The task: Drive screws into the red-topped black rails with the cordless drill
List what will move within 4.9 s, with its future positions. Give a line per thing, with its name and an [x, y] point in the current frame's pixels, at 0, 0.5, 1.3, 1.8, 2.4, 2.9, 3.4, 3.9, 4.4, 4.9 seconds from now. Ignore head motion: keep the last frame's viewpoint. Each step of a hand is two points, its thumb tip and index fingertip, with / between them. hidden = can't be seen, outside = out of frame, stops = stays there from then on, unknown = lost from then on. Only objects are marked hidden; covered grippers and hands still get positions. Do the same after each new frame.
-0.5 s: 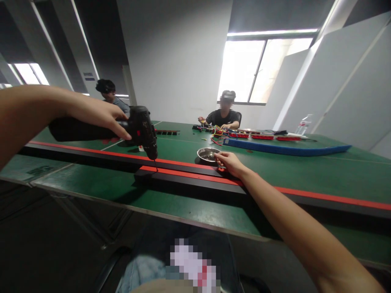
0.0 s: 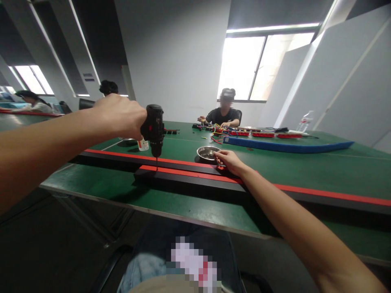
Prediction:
black cordless drill: [153, 127] [144, 125] [146, 128] [169, 151] [173, 155] stops
small screw: hidden hidden hidden hidden hidden [213, 149] [219, 150] stops
left hand: [149, 140]/[139, 125] [144, 141]/[131, 125] [138, 135]/[133, 132] [177, 148]/[177, 152] [181, 155]/[181, 159] [179, 156]/[179, 160] [180, 158]/[180, 159] [181, 159]/[181, 161] stops
right hand: [212, 153]/[216, 159] [211, 153]/[217, 159] [209, 157]/[212, 160] [211, 154]/[216, 154] [206, 156]/[210, 156] [210, 150]/[211, 151] [218, 153]/[218, 151] [221, 148]/[222, 151] stops

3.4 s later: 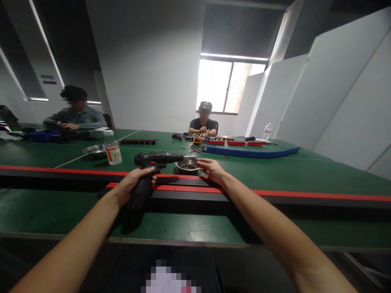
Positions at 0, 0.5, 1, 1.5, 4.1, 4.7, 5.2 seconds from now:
black cordless drill: [147, 169] [148, 170] [148, 170] [148, 170] [152, 140] [163, 141] [151, 145]
small screw: [196, 160] [199, 159] [199, 159] [199, 159] [175, 189] [176, 189] hidden
left hand: [155, 171]/[155, 172] [156, 172]/[156, 174] [157, 172]/[156, 175] [157, 172]/[157, 175] [150, 155]/[145, 143] [153, 155]/[146, 142] [152, 157]/[149, 144]
right hand: [196, 163]/[196, 161] [199, 158]/[199, 161] [198, 158]/[198, 162] [198, 158]/[198, 164] [193, 163]/[197, 169] stops

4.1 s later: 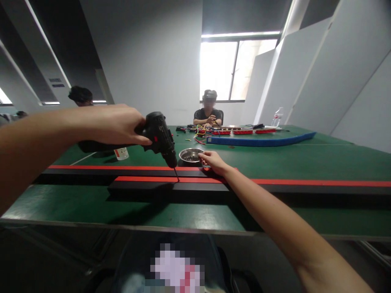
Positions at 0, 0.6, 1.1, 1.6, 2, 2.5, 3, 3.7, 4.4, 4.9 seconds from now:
black cordless drill: [153, 133] [164, 134] [151, 138] [138, 144] [153, 158] [157, 161] [156, 161] [158, 165] [146, 164] [145, 161]
red-topped black rail: [243, 190] [243, 190] [243, 190] [243, 190] [243, 190] [243, 190] [243, 190] [243, 190] [228, 193] [212, 192]
left hand: [151, 149]/[146, 137] [155, 149]/[147, 136] [153, 150]/[150, 138] [154, 153]/[148, 155] [161, 156]/[162, 160] [165, 160]/[166, 165] [164, 160]/[165, 164] [166, 165]/[166, 170] [153, 165]/[154, 169] [152, 162]/[153, 166]
right hand: [197, 154]/[201, 161] [197, 155]/[201, 161] [195, 157]/[199, 160] [195, 155]/[199, 155] [190, 162]/[190, 163] [189, 161]/[189, 160] [188, 160]/[192, 161] [242, 168]/[242, 172] [247, 177]/[247, 180] [227, 177]/[228, 179]

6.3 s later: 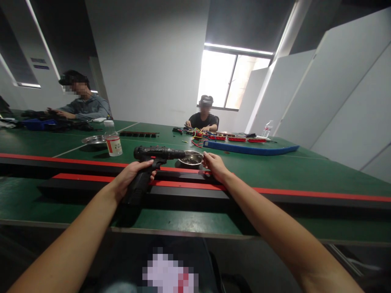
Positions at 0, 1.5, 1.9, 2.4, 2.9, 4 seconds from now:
black cordless drill: [147, 162] [133, 148] [137, 142] [186, 135] [184, 135] [145, 149]
small screw: [203, 154] [182, 183] [180, 185] [180, 186] [180, 187] hidden
left hand: [154, 164]/[155, 167] [134, 151]/[134, 145] [132, 145]/[138, 140] [179, 141]/[174, 131] [171, 144]/[168, 130] [140, 163]/[153, 146]
right hand: [203, 152]/[203, 160] [196, 156]/[200, 165] [195, 156]/[199, 165] [196, 156]/[200, 166] [196, 158]/[199, 166] [270, 179]/[268, 181]

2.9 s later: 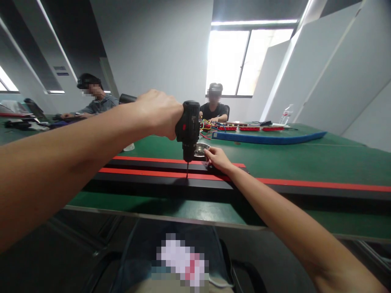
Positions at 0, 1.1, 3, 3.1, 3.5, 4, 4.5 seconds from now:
black cordless drill: [188, 126] [150, 142] [159, 156] [159, 155] [159, 154] [164, 157] [165, 158]
red-topped black rail: [208, 186] [213, 185] [192, 185] stops
small screw: hidden hidden hidden hidden [204, 148] [221, 152] [223, 154]
left hand: [175, 137]/[173, 123] [146, 156]/[158, 139] [168, 152]/[169, 159] [168, 152]/[169, 159] [167, 154]/[169, 160] [172, 161]/[173, 165] [173, 162]/[174, 166]
right hand: [203, 150]/[206, 157] [285, 170]/[283, 171] [196, 152]/[199, 151] [196, 152]/[199, 151] [201, 149]/[205, 153] [222, 152]/[224, 157] [223, 151]/[225, 156]

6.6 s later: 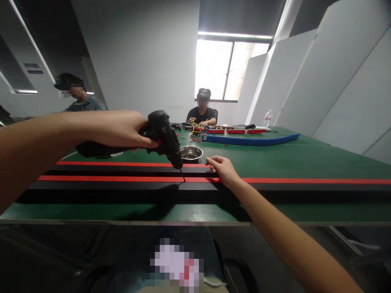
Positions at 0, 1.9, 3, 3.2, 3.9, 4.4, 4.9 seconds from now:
black cordless drill: [153, 136] [130, 146] [155, 160] stops
red-topped black rail: [184, 188] [181, 189] [172, 190] stops
left hand: [148, 140]/[147, 135] [139, 162]/[141, 142] [164, 158]/[164, 162] [164, 157]/[164, 161] [163, 156]/[164, 159] [165, 157]/[166, 161] [164, 157]/[165, 163]
right hand: [206, 159]/[207, 164] [273, 171]/[271, 174] [202, 155]/[204, 158] [193, 151]/[194, 151] [184, 159]/[185, 155] [184, 158]/[186, 155] [184, 150]/[187, 153]

